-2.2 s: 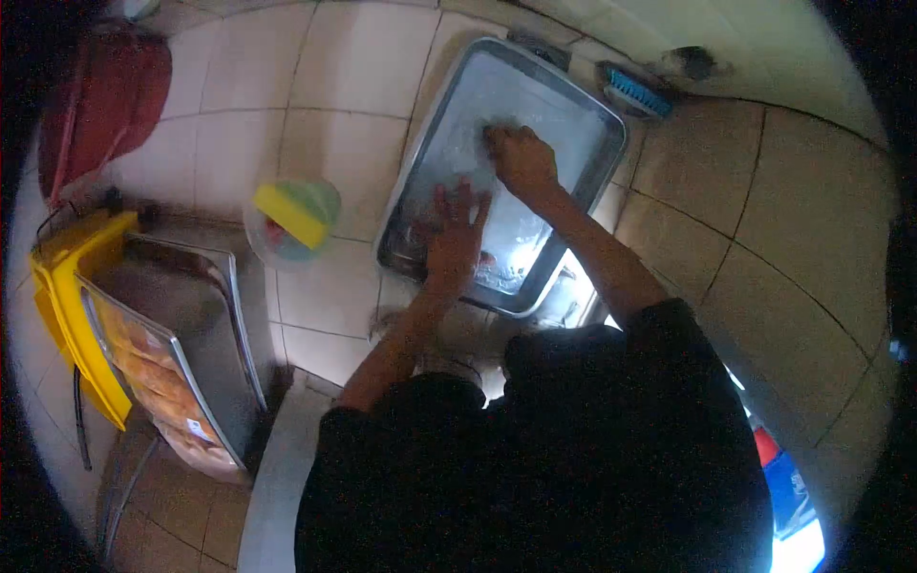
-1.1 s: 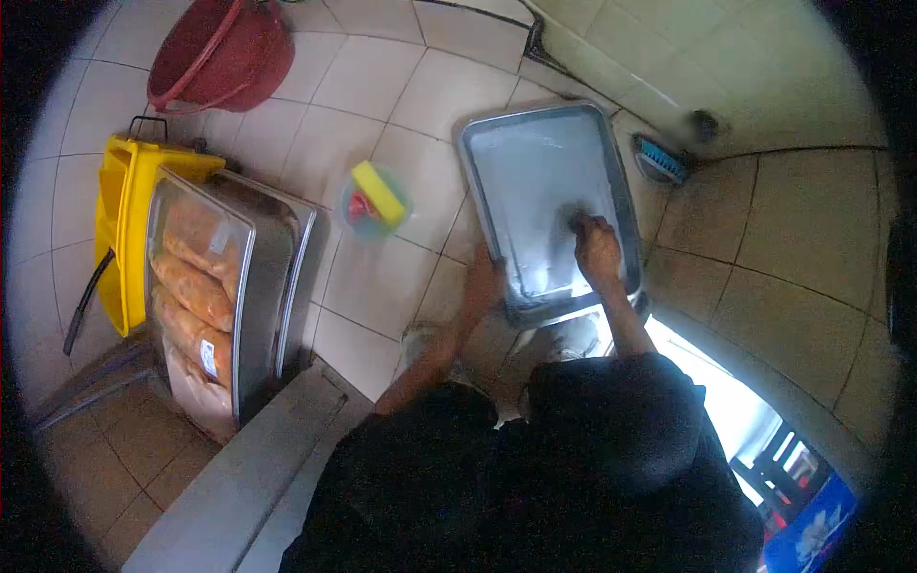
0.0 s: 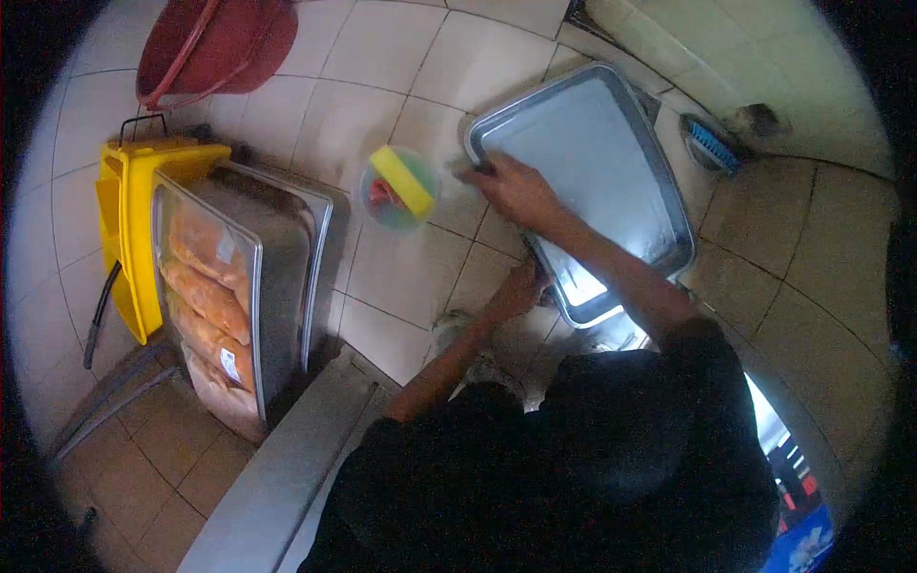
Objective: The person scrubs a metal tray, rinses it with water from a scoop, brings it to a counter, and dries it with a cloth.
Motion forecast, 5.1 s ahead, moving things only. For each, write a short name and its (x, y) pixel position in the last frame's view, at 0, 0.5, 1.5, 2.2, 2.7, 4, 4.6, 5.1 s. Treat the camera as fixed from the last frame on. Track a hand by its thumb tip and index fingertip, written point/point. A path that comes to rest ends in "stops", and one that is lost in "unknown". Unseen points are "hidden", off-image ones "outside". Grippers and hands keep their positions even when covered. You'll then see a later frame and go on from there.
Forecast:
steel wool scrubber: (484, 166) (612, 100) (538, 114) (544, 110) (561, 99) (556, 102) (492, 146) (555, 93)
left hand: (547, 277)/(538, 253) (531, 213)/(504, 178) (485, 125)/(469, 131) stops
right hand: (486, 185)/(476, 172) (614, 106)/(613, 97) (537, 129)/(533, 117) (543, 115)/(545, 116) (555, 111)/(554, 105) (550, 108)/(556, 108) (490, 170)/(480, 159) (556, 106)/(551, 95)

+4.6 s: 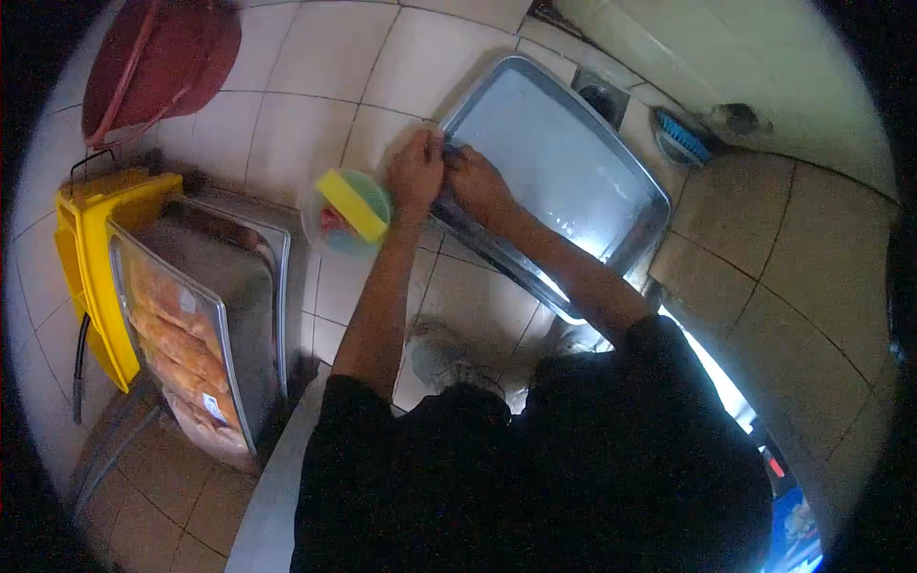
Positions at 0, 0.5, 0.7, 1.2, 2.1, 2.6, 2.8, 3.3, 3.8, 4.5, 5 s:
rectangular metal tray: (547, 186) (544, 185) (544, 183) (543, 181) (544, 179) (548, 175) (547, 176) (551, 175) (558, 170) (509, 184) (565, 138)
steel wool scrubber: (451, 155) (518, 93) (525, 106) (513, 103) (513, 71) (474, 159) (526, 210) (521, 240) (607, 285) (684, 273) (568, 264)
left hand: (439, 132)/(429, 136) (440, 134)/(427, 141) (442, 134)/(427, 139) (441, 134)/(427, 148) (446, 133)/(430, 140) (440, 135)/(426, 143) (443, 135)/(426, 139) (441, 137)/(424, 137) (444, 145)/(427, 140) (366, 219)/(347, 189) (320, 333)/(308, 336)
right hand: (451, 180)/(440, 169) (520, 106)/(513, 94) (528, 119)/(519, 105) (515, 119)/(505, 99) (505, 92)/(504, 71) (482, 170)/(472, 162) (528, 225)/(512, 219) (517, 258)/(511, 251) (612, 304)/(601, 296) (680, 289)/(681, 275) (577, 278)/(570, 267)

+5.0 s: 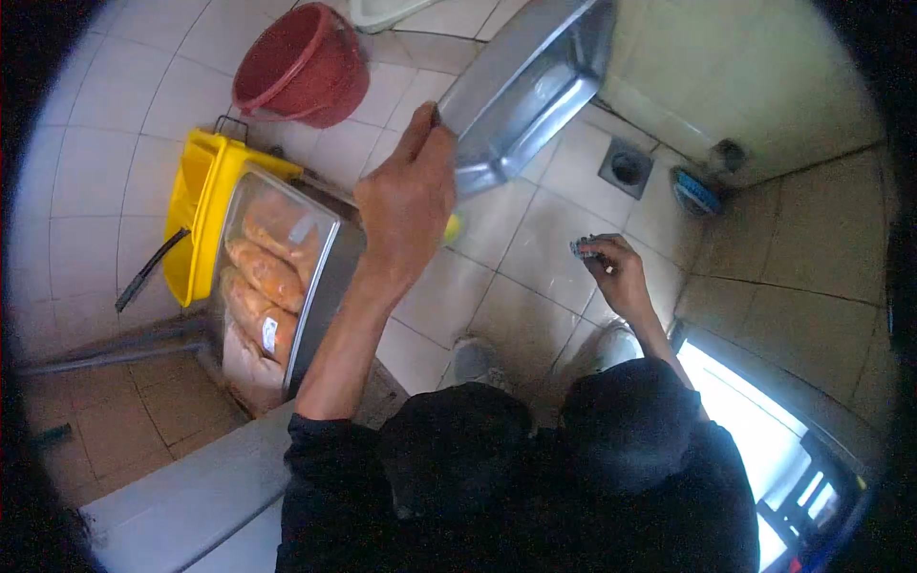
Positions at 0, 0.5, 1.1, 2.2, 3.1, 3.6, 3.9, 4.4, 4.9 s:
rectangular metal tray: (523, 89) (361, 96) (321, 80) (439, 156) (476, 114) (478, 6) (481, 40) (425, 78) outside
steel wool scrubber: (585, 248) (416, 217) hidden hidden hidden hidden hidden hidden hidden
left hand: (439, 155)/(438, 144) (292, 207)/(262, 184) (208, 226)/(201, 218) (259, 430)/(294, 384) (359, 233)/(382, 254) (407, 68)/(406, 87) (468, 99)/(465, 114) (383, 153)/(383, 175) (251, 44)/(218, 88)
right hand: (593, 262)/(585, 248) (429, 223)/(418, 210) unknown

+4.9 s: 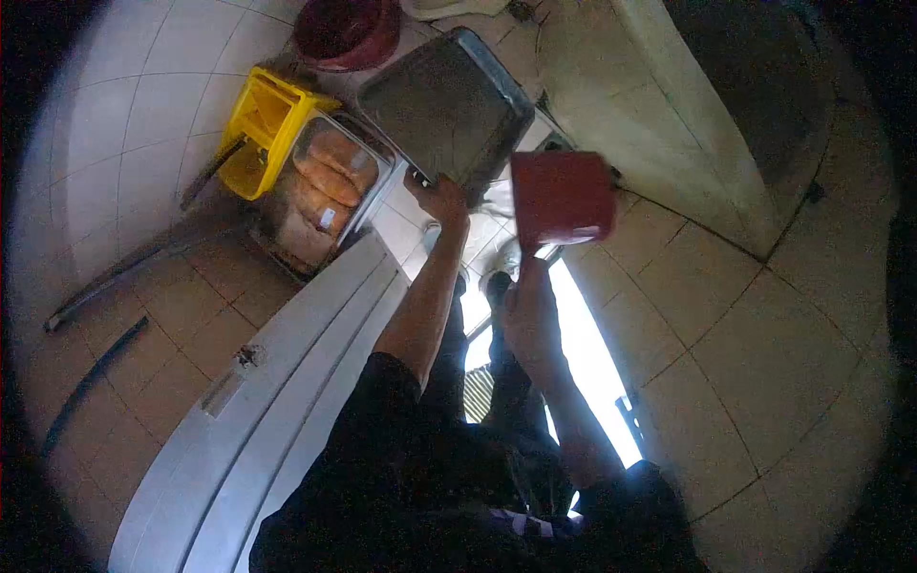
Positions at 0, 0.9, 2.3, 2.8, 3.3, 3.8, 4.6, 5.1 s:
rectangular metal tray: (446, 115) (478, 157) (488, 215) (489, 211) (453, 223) (466, 223) stops
red plastic water scoop: (563, 198) (779, 103) stops
left hand: (437, 173)/(411, 165) (390, 250)/(402, 243) (431, 321)/(426, 305) (426, 319)/(412, 298) (389, 336)/(381, 321) (396, 341)/(386, 323) (404, 340)/(393, 320) (406, 343)/(399, 323)
right hand: (517, 293)/(521, 270) (558, 168)/(575, 135) (478, 115)/(488, 68) (503, 103)/(528, 59) (521, 77)/(556, 40) (532, 74)/(577, 50) (539, 74)/(577, 47) (505, 83)/(559, 29)

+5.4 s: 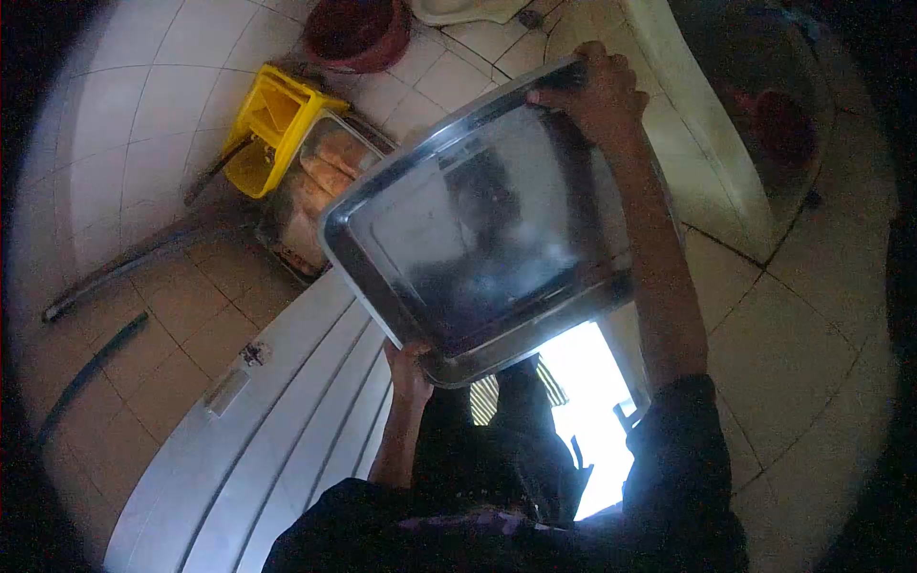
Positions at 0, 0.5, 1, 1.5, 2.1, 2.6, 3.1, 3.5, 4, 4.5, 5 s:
rectangular metal tray: (491, 222) (495, 224) (486, 227) (486, 231) (476, 227) (449, 184) (467, 183) (468, 183) (470, 183) (450, 192) (462, 187)
red plastic water scoop: (782, 127) (782, 127) (782, 127) (782, 127) (782, 127) (782, 127) (782, 127) (782, 127) (782, 127) (782, 127) (784, 94)
left hand: (424, 346)/(416, 324) (422, 341)/(412, 321) (421, 341)/(411, 319) (419, 337)/(406, 316) (419, 331)/(406, 311) (409, 312)/(396, 285) (423, 298)/(416, 280) (428, 297)/(418, 270) (428, 295)/(419, 278) (410, 290)/(395, 271) (429, 260)/(415, 248)
right hand: (529, 96)/(585, 52) (537, 100)/(589, 50) (538, 106)/(595, 60) (542, 107)/(593, 65) (543, 115)/(599, 51) (489, 243)/(514, 172) (444, 260)/(460, 203) (434, 269)/(446, 215) (445, 275)/(456, 228) (760, 136)/(763, 137) (751, 155)/(755, 153)

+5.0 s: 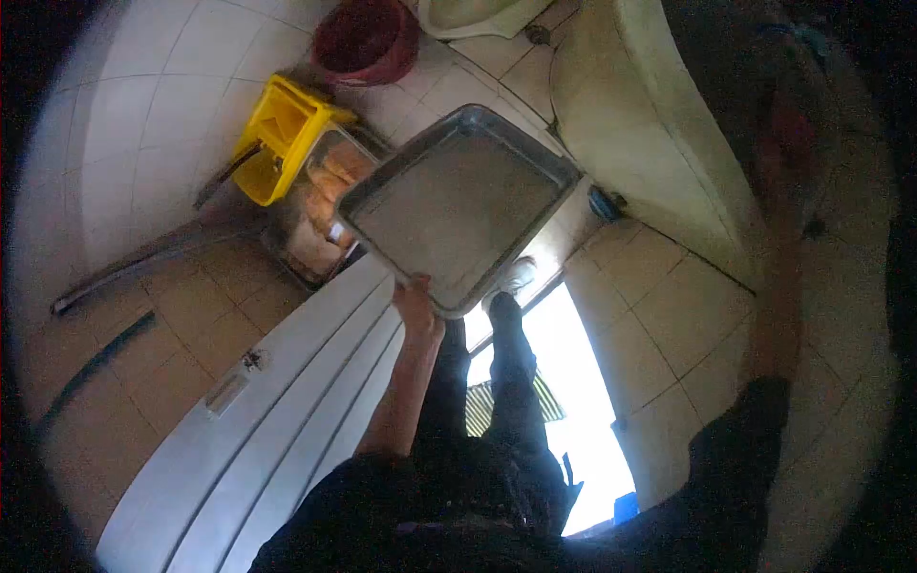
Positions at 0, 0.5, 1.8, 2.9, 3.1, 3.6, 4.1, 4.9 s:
rectangular metal tray: (458, 208) (484, 169) (439, 153) (391, 206) (348, 235) (395, 278) (388, 309) (502, 487)
red plastic water scoop: (784, 122) (756, 144) (537, 179) (848, 221) hidden hidden hidden hidden
left hand: (423, 280)/(411, 266) (448, 213)/(439, 201) (429, 174)/(405, 160) (352, 320)/(334, 289) (316, 332)/(280, 289) (325, 323)/(312, 297) (303, 355)/(289, 331) (422, 522)/(417, 511)
right hand: (755, 178)/(760, 176) (749, 278)/(749, 246) (506, 289)/(510, 275) (542, 437)/(569, 418) (534, 479)/(549, 473) (463, 483)/(470, 476) (524, 504)/(528, 499) (524, 517)/(523, 511)

